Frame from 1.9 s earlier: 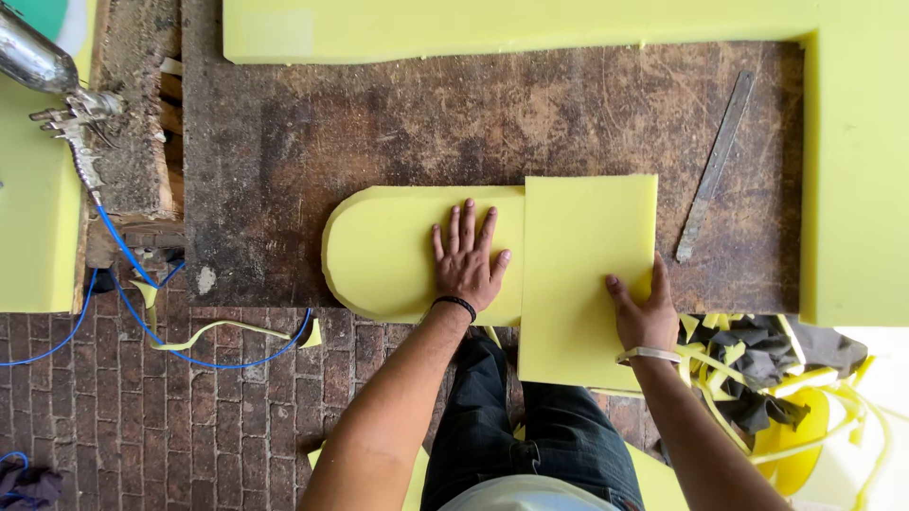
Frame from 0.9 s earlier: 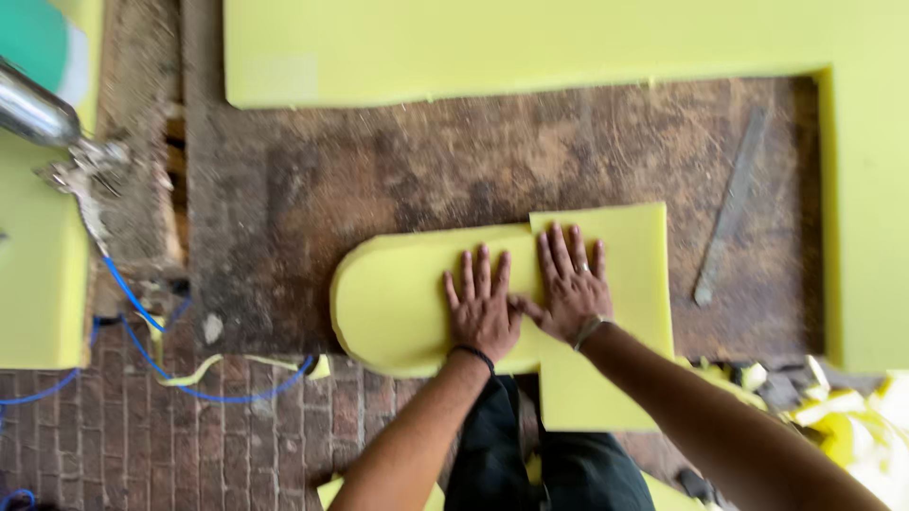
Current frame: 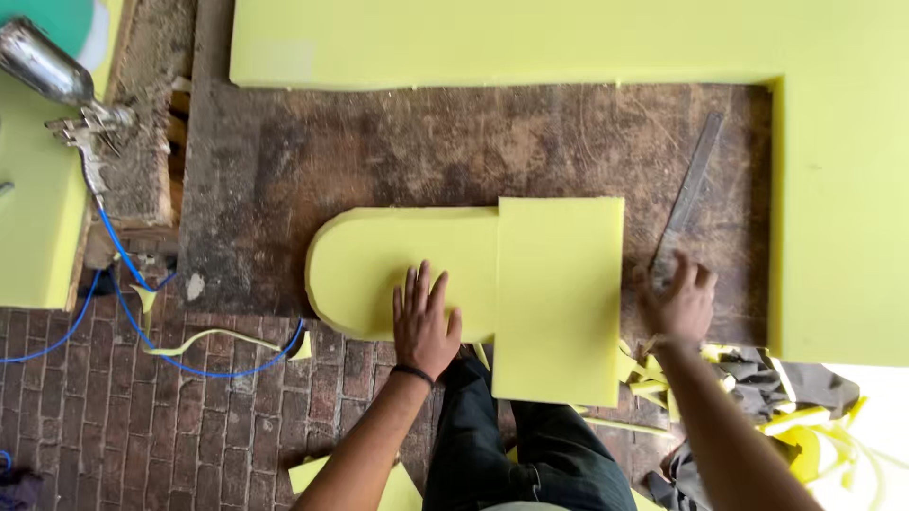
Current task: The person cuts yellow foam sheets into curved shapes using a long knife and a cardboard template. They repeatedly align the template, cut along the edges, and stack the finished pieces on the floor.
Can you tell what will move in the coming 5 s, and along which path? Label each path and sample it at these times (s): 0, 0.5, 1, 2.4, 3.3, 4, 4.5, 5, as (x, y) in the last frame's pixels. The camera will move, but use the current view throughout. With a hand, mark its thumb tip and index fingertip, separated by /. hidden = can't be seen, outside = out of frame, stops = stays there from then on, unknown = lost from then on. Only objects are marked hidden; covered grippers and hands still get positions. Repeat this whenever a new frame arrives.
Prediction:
rounded yellow foam pad with brown board backing: (405, 274) (406, 279) (420, 258) (308, 246) (317, 260) (415, 298) (413, 299) (423, 304)
long flat knife: (685, 199) (680, 232) (677, 290) (387, 199) (544, 217) (569, 285) (529, 217) (689, 344)
rectangular yellow foam sheet: (558, 301) (573, 286) (568, 200) (472, 258) (467, 295) (580, 278) (572, 268) hidden
short yellow foam offcut block: hidden hidden hidden hidden (465, 162) (489, 154) stops
left hand: (462, 316)/(448, 274) (430, 313)/(441, 276) (388, 159)/(397, 131) (441, 259)/(393, 218) (386, 340)/(394, 279) (527, 349)/(534, 328) (516, 321)/(514, 240) (502, 352)/(513, 271)
right hand: (634, 269)/(676, 253) (656, 286)/(665, 268) (682, 347)/(678, 340) (462, 226)/(439, 208) (571, 276)/(581, 244) (581, 349)/(595, 316) (542, 291)/(543, 260) (647, 415)/(668, 392)

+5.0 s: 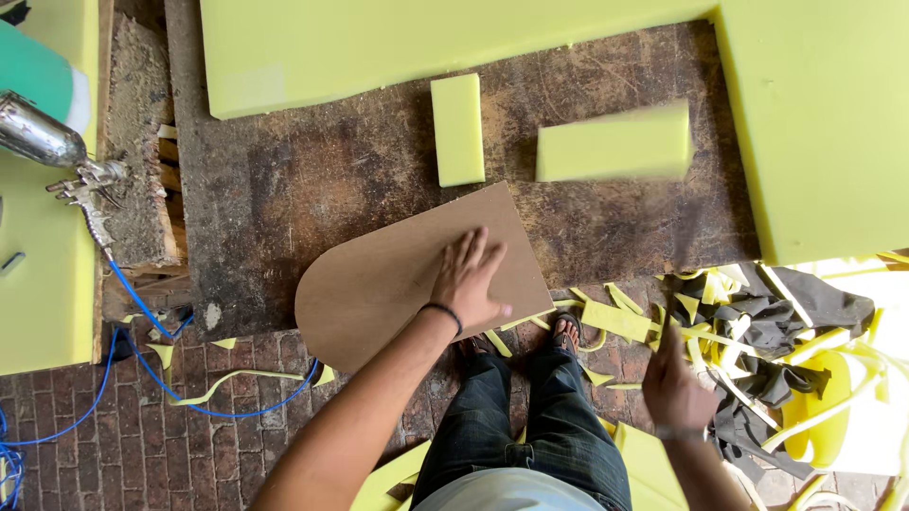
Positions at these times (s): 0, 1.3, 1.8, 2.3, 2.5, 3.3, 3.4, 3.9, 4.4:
rounded yellow foam pad with brown board backing: (419, 277) (493, 284) (496, 294) (495, 294) (495, 294) (498, 286) (498, 286) (498, 286) (480, 256)
long flat knife: (677, 270) (581, 264) (590, 253) (583, 259) (563, 297) (653, 157) (667, 123) (470, 201) (536, 126)
short yellow foam offcut block: (457, 131) (457, 131) (457, 131) (457, 131) (457, 131) (458, 121) (454, 123) (423, 195) (302, 431)
long yellow foam offcut block: (614, 145) (668, 123) (668, 123) (668, 123) (668, 123) (668, 123) (673, 109) (476, 174) (280, 467)
left hand: (506, 317)/(501, 239) (538, 284)/(561, 201) (544, 288)/(564, 204) (539, 287)/(562, 204) (540, 289)/(561, 204) (475, 166)/(430, 144) (468, 159)/(443, 153) (431, 241)/(438, 227) (331, 453)/(276, 465)
right hand: (656, 351)/(672, 324) (544, 338)/(572, 310) (552, 326)/(579, 295) (540, 333)/(567, 299) (535, 354)/(558, 321) (637, 229)/(655, 227) (639, 187)/(648, 197) (466, 278)/(475, 284) (557, 185)/(571, 162)

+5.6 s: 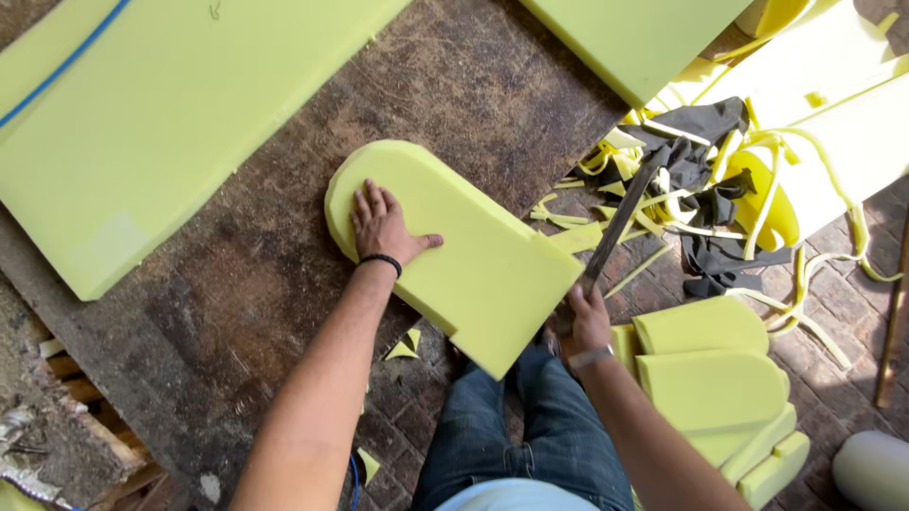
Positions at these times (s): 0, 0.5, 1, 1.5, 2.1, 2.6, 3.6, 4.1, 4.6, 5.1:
rounded yellow foam pad with brown board backing: (447, 255) (438, 197) (435, 209) (433, 216) (426, 238) (424, 231) (424, 233) (437, 304) stops
long flat knife: (619, 224) (501, 280) (486, 319) (470, 283) (535, 268) (513, 212) (495, 299) (542, 271) (504, 239) (487, 305)
left hand: (440, 240)/(379, 181) (468, 221)/(442, 180) (458, 215)/(432, 174) (449, 210)/(429, 170) (479, 243)/(474, 197) (470, 232)/(461, 191) (470, 232)/(461, 189) (464, 232)/(437, 191) stops
right hand: (577, 283)/(571, 275) (535, 340)/(528, 355) (499, 367)/(488, 375) (487, 365)/(479, 382) (545, 332)/(535, 343) (523, 281)/(514, 294) (511, 360)/(503, 372) (546, 347)/(537, 356) (499, 317)/(490, 327) (489, 344)/(485, 341)

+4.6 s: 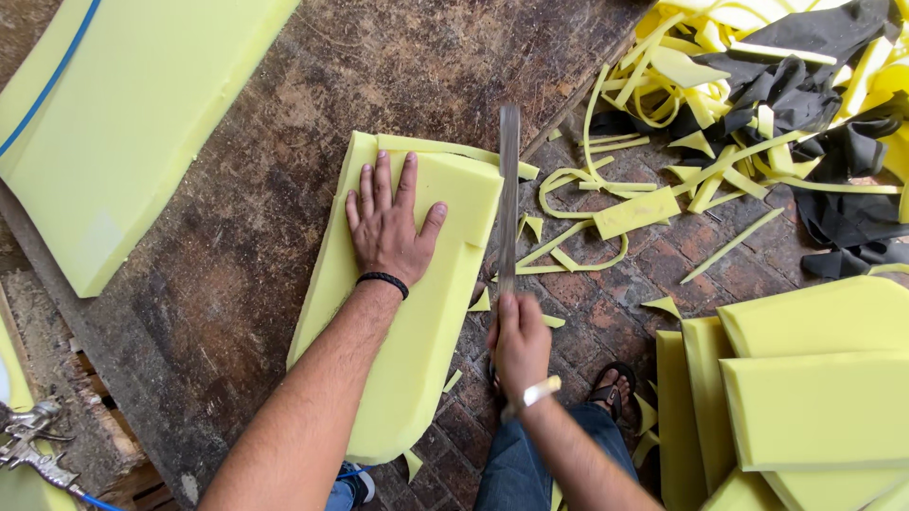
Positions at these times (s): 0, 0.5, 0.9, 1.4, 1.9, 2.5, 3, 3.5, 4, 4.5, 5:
rounded yellow foam pad with brown board backing: (395, 295) (396, 293) (394, 287) (313, 319) (306, 325) (302, 327) (295, 324) (295, 327) (295, 326) (310, 326) (324, 325)
long flat knife: (508, 206) (490, 293) (485, 313) (512, 280) (501, 277) (449, 277) (430, 270) (461, 308) (473, 329) (492, 351) (544, 251)
left hand: (443, 205)/(407, 153) (445, 204)/(409, 154) (449, 200)/(416, 151) (393, 289)/(387, 241) (393, 287)/(354, 242) (382, 293)/(343, 247) (380, 294)/(339, 248) (379, 287)/(342, 245) (382, 289)/(345, 246) (395, 285)/(360, 243) (449, 356)/(464, 304)
right hand: (505, 308)/(496, 321) (488, 342)/(484, 339) (487, 385)/(476, 400) (569, 354)/(564, 367) (551, 356)/(541, 368) (477, 329)/(479, 349) (481, 348)/(489, 368) (500, 379)/(503, 399) (493, 379)/(502, 399) (543, 428)/(539, 449) (559, 348)/(563, 364)

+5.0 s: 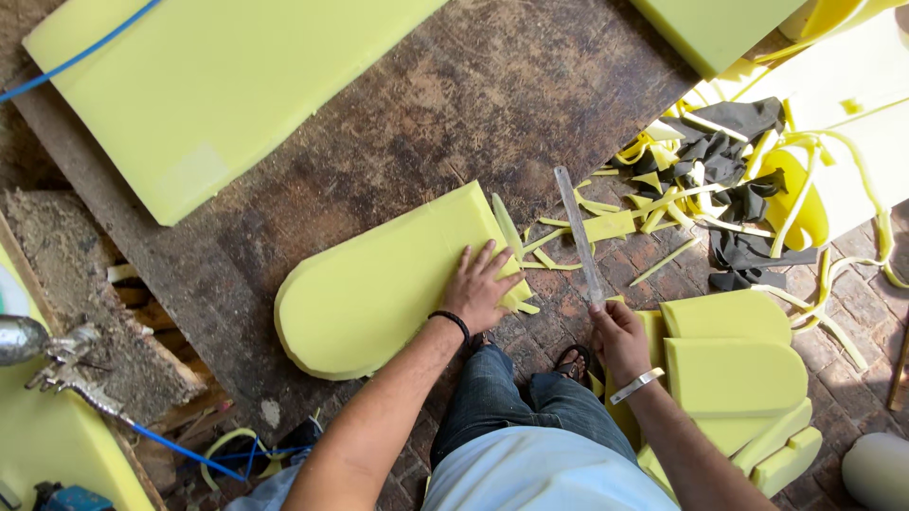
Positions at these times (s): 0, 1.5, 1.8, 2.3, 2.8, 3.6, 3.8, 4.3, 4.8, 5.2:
rounded yellow foam pad with brown board backing: (398, 281) (405, 283) (428, 275) (491, 267) (527, 311) (617, 309) (537, 251) (406, 248) (413, 215) (390, 212)
long flat knife: (581, 241) (482, 199) (509, 181) (357, 155) (285, 204) stops
thin yellow foam sliver: (506, 227) (311, 270) (326, 272) (390, 256) (446, 219) (446, 219) (455, 220) (482, 221) (557, 283) hidden
left hand: (505, 312)/(520, 274) (323, 301)/(282, 307) (330, 287)/(329, 293) (391, 264)/(394, 280) (466, 280)/(431, 279) (571, 337)/(548, 323) (495, 284)/(490, 284) (382, 271)/(376, 282) (414, 270)/(370, 248) (573, 346)/(575, 316)
right hand: (595, 308)/(594, 320) (507, 257)/(522, 253) (530, 244)/(542, 241) (405, 238)/(407, 202) (574, 304)/(593, 237) (667, 349)/(648, 352) (615, 309)/(601, 304) (501, 247)/(511, 233) (601, 334)/(595, 336) (671, 454)/(658, 460)

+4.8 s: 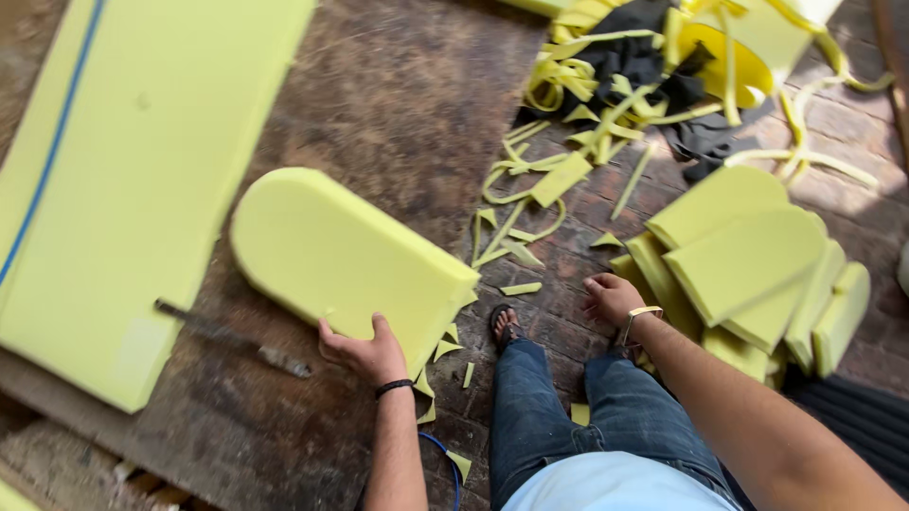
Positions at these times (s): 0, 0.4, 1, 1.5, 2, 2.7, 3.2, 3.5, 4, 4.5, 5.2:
rounded yellow foam pad with brown board backing: (348, 267) (325, 276) (325, 276) (325, 276) (325, 276) hidden hidden hidden hidden hidden hidden
stack of rounded yellow foam pads: (744, 264) (744, 264) (777, 277) (771, 291) (712, 285) (321, 265) (323, 266) (323, 266) hidden hidden hidden
rounded yellow foam pad: (714, 203) (714, 203) (714, 203) (714, 203) (714, 203) (714, 203) (714, 203) (714, 203) (714, 203) (714, 225) (692, 250)
rounded yellow foam pad: (829, 247) (829, 247) (829, 247) (829, 247) (829, 247) (829, 247) (829, 247) (829, 247) (829, 247) (807, 279) (760, 301)
left hand: (376, 316)/(322, 319) (560, 307)/(547, 278) (713, 290)/(674, 251) (733, 302)/(700, 294) (651, 327)/(625, 306) (351, 342)/(339, 343) (368, 322)/(320, 323) (604, 274)/(603, 253) (693, 283)/(672, 275) (711, 243)/(692, 248) (682, 299)/(675, 304)
right hand: (584, 279)/(581, 283) (710, 354)/(703, 365) (764, 340)/(799, 356) (786, 330)/(754, 332) (745, 336)/(716, 333) (428, 213)/(412, 227) (495, 252)/(494, 237) (690, 304)/(687, 301) (809, 364)/(790, 374) (778, 330)/(763, 339) (678, 338)/(676, 335)

